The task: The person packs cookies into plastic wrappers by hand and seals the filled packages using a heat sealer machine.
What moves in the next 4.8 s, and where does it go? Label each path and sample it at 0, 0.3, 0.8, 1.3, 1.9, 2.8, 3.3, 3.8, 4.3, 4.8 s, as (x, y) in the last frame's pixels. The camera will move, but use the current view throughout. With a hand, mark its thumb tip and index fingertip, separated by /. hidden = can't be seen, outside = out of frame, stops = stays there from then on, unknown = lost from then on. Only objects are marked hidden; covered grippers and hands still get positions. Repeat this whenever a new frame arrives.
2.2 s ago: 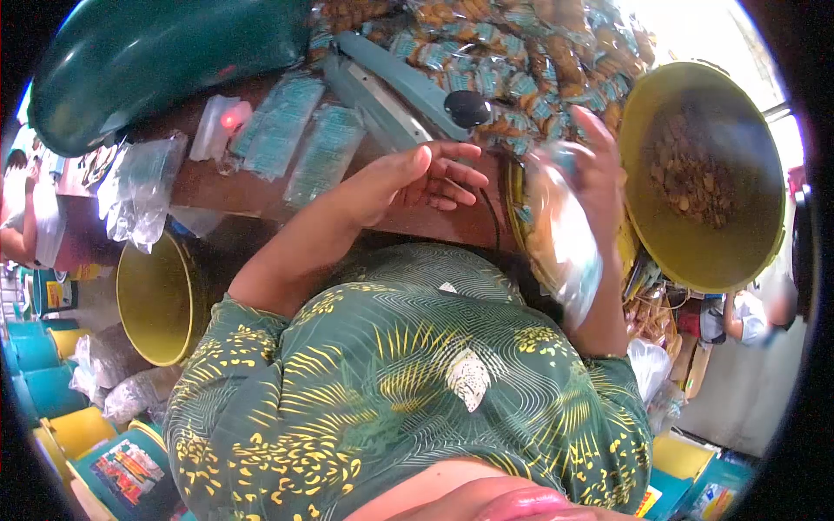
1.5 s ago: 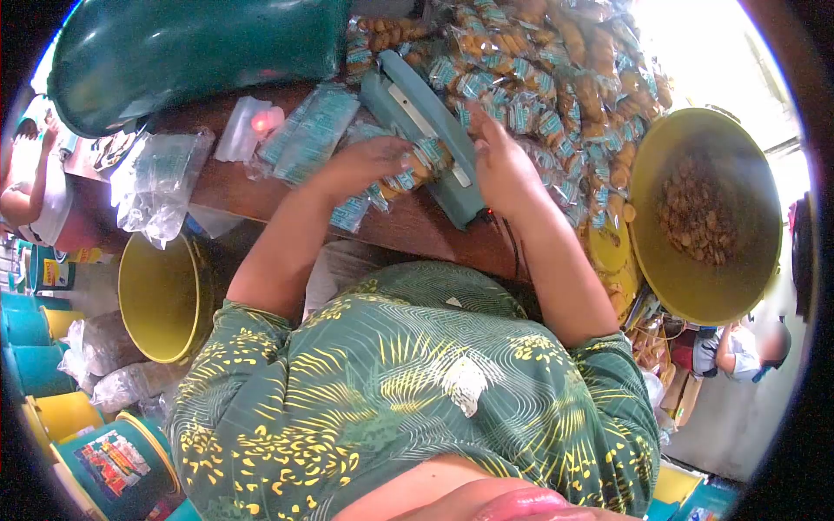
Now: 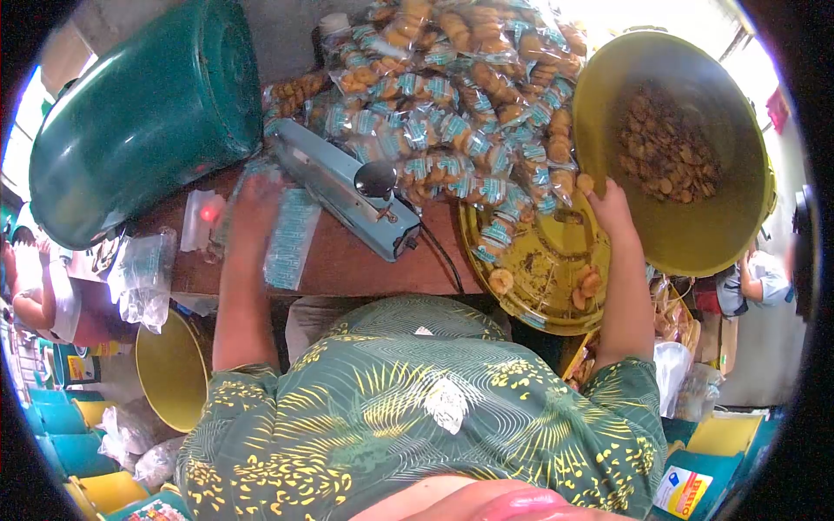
clear cookie packet with teal print: hidden (255, 186) (258, 169) (420, 286) (475, 269) (455, 267) stops
small stack of round cookies: (588, 285) (588, 285) (589, 285) (546, 261) (546, 264) (546, 269) (548, 270) (580, 266) (547, 265) (588, 274)
round golden cookie: (585, 184) (578, 186) (580, 203) stops
left hand: (276, 178)/(265, 171) (286, 204)/(277, 200) (228, 154)/(234, 143) (432, 267)/(423, 259) (480, 268)/(475, 256) (457, 256)/(458, 247) stops
right hand: (591, 190)/(602, 176) (578, 196)/(585, 186) (579, 292)/(590, 262) (537, 270)/(549, 246) (490, 284)/(500, 251) (540, 278)/(554, 256) (542, 280)/(559, 259) (576, 265)/(584, 239) (545, 262)/(546, 247) (584, 281)/(589, 262)

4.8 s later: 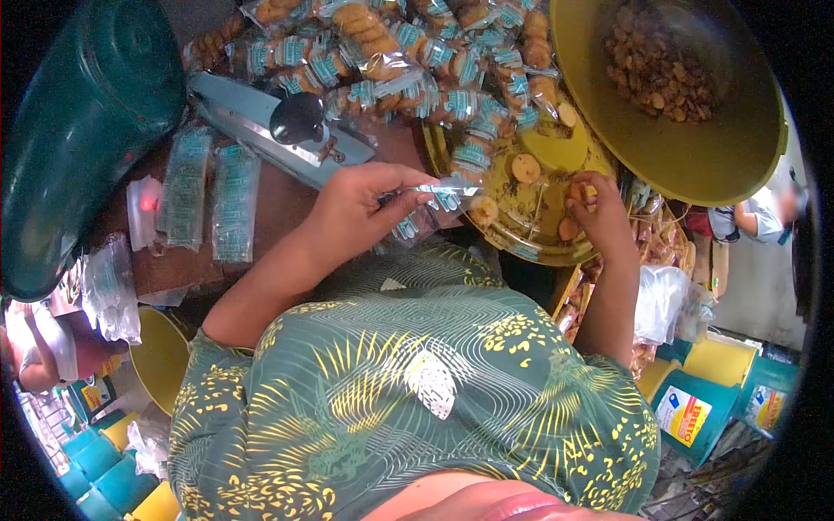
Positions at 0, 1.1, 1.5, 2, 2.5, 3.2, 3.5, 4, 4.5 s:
clear cookie packet with teal print: (430, 208) (435, 219) (434, 218) (435, 218) (437, 216) (441, 212) (442, 212) (434, 210) (476, 197)
small stack of round cookies: (580, 194) (574, 191) (570, 186) (563, 183) (585, 186) (584, 193) (584, 191) (583, 182) (568, 178)
left hand: (421, 198)/(430, 182) (427, 210)/(438, 191) (427, 212)/(435, 194) (429, 212)/(437, 194) (429, 211)/(436, 194) (432, 214)/(435, 195) (432, 214)/(436, 196) (430, 205)/(439, 185) (462, 201)/(480, 172)
right hand: (578, 204)/(583, 182) (560, 201)/(582, 181) (556, 192)/(579, 179) (554, 191)/(573, 176) (587, 189)/(589, 170) (579, 205)/(592, 181) (577, 202)/(595, 184) (579, 196)/(589, 177) (569, 185)/(574, 171)

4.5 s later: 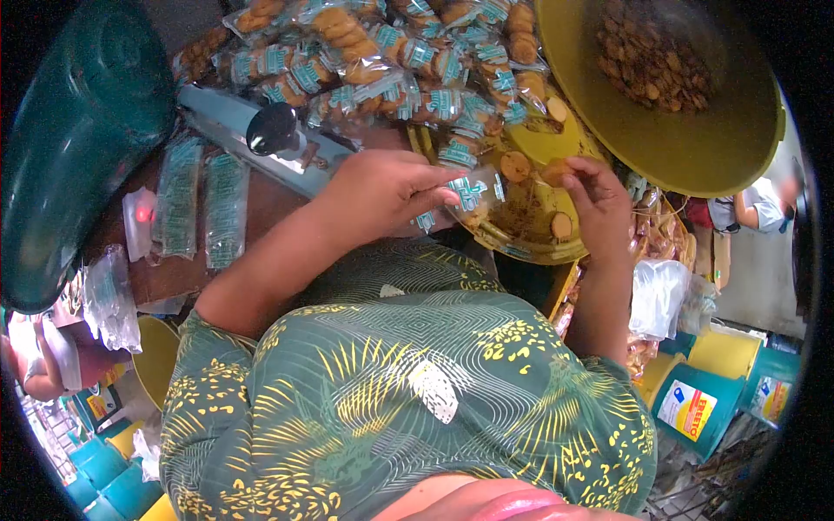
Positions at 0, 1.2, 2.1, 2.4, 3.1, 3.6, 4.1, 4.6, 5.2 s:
clear cookie packet with teal print: (459, 198) (455, 213) (436, 211) (437, 217) (435, 211) (441, 205) (448, 186) (452, 197) (424, 187)
small stack of round cookies: (558, 173) (478, 210) (432, 222) hidden hidden hidden hidden hidden hidden
round golden cookie: hidden hidden (576, 177) (473, 199) (471, 196) hidden hidden hidden hidden
round golden cookie: (556, 109) (556, 109) (556, 109) (556, 109) (556, 109) (556, 109) (550, 106) (503, 158) hidden
left hand: (444, 202)/(462, 172) (438, 234)/(447, 196) (433, 247)/(455, 207) (434, 250)/(450, 212) (440, 247)/(453, 188) (442, 246)/(448, 195) (441, 244)/(453, 189) (441, 248)/(451, 194) (441, 217)/(449, 186)
right hand: (559, 181)/(564, 166) (499, 204)/(504, 186) (556, 176)/(564, 167) (486, 184)/(491, 171) (491, 192)/(494, 179) (461, 187)/(467, 172) (546, 96)/(550, 93) (511, 156)/(510, 140) (549, 173)/(551, 155)

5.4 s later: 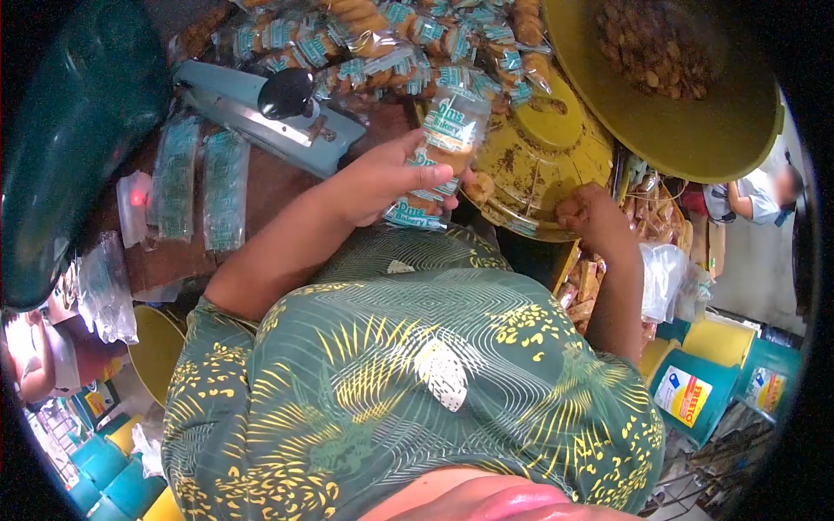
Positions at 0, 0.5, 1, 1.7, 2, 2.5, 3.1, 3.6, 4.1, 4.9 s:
clear cookie packet with teal print: (439, 159) (423, 171) (423, 136) (410, 161) (364, 188) (340, 193) (325, 196) (334, 275) (258, 165) (255, 169)
blue heat sealer with black knob: (270, 115) (270, 115) (270, 115) (270, 115) (270, 115) (270, 115) (270, 115) (270, 115) (270, 115) (248, 111)
round golden cookie: (567, 210) (553, 183) stops
round golden cookie: hidden hidden hidden (558, 123) (538, 128) (516, 136) (327, 146) hidden hidden hidden
left hand: (454, 172)/(461, 153) (433, 194)/(443, 160) (396, 97)/(448, 121) (393, 130)/(433, 150) (343, 148)/(395, 173) (353, 241)/(369, 165) (347, 241)/(356, 166) (244, 239)/(319, 175) (251, 181)/(256, 151) (244, 161)/(251, 137)
right hand: (574, 214)/(579, 199) (590, 90)/(599, 77) (605, 47)/(614, 35) (551, 134)/(568, 116) (527, 139)/(549, 121) (516, 126)/(526, 115) (343, 158)/(352, 132) (332, 211)/(333, 62) (324, 62)/(307, 12) (282, 114)/(250, 95)

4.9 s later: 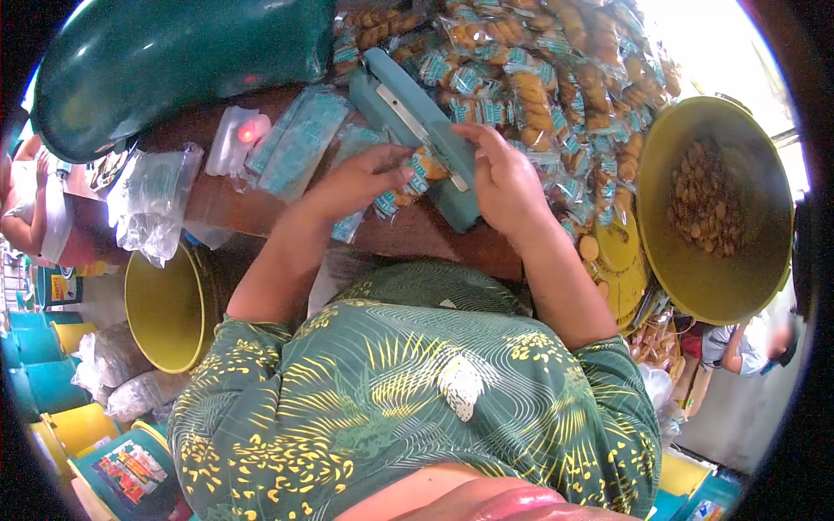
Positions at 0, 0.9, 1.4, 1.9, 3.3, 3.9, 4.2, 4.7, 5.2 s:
clear cookie packet with teal print: (407, 182) outside hidden hidden hidden hidden hidden hidden hidden
clear cookie packet with teal print: hidden (353, 138) (308, 122) (304, 131) (541, 262) (538, 265) (535, 271) stops
handful of round cookies: hidden hidden hidden (627, 210) (663, 268) stops
round golden cookie: hidden hidden hidden hidden (605, 264) (572, 258) hidden hidden hidden
left hand: (409, 172)/(410, 155) (370, 67)/(358, 44) (340, 154)/(330, 145) (333, 157)/(333, 150) (547, 259)/(554, 250) (554, 286)/(567, 250) (553, 300)/(566, 256) (538, 298)/(555, 259) (541, 305)/(555, 268)
right hand: (480, 159)/(463, 129) (624, 221)/(638, 197) (663, 172)/(676, 167) (645, 219)/(644, 212) (610, 274)/(616, 256) (572, 271)/(580, 259) (573, 268)/(585, 255) (633, 273)/(644, 256) (573, 273)/(576, 261)

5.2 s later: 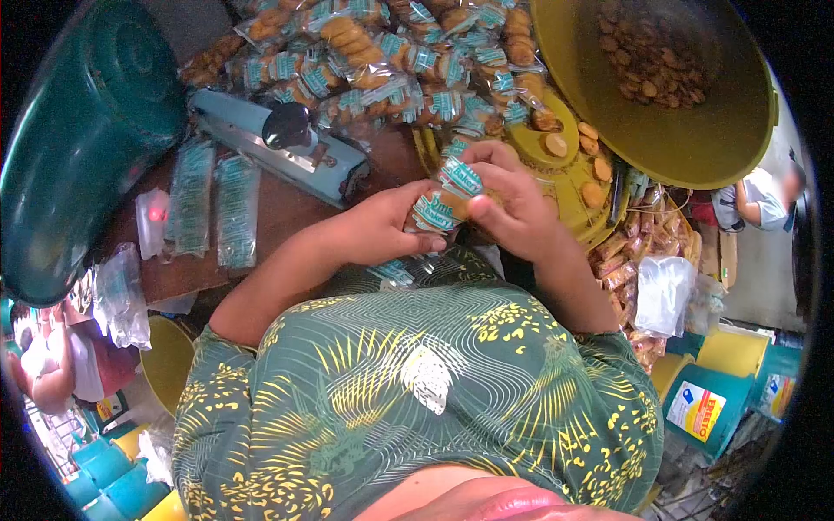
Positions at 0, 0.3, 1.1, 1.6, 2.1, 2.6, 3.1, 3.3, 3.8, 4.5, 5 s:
clear cookie packet with teal print: (437, 212) (444, 209) (441, 206) (439, 206) (426, 208) (392, 212) (370, 200) (397, 325) (284, 189) (275, 195) (286, 230)
blue heat sealer with black knob: (276, 145) (276, 145) (276, 145) (276, 145) (276, 145) (276, 145) (276, 145) (276, 145) (276, 145) (267, 141) (250, 146)
round golden cookie: hidden hidden (552, 106) (538, 138) (445, 168) (393, 161) hidden hidden hidden hidden hidden
left hand: (442, 250)/(452, 199) (451, 244)/(458, 200) (447, 245)/(455, 195) (445, 243)/(454, 195) (438, 248)/(445, 198) (421, 234)/(410, 172) (379, 245)/(391, 183) (290, 218)/(353, 174) (279, 197)/(278, 168) (264, 187)/(273, 165) (279, 242)/(282, 209)
right hand: (459, 200)/(460, 184) (533, 142)/(540, 126) (543, 110)/(549, 103) (541, 141)/(547, 127) (454, 168)/(454, 155) (399, 187)/(418, 165) (388, 157)/(389, 106) (371, 214)/(384, 83) (333, 102)/(326, 58) (314, 130)/(285, 122) (298, 148)/(270, 141)

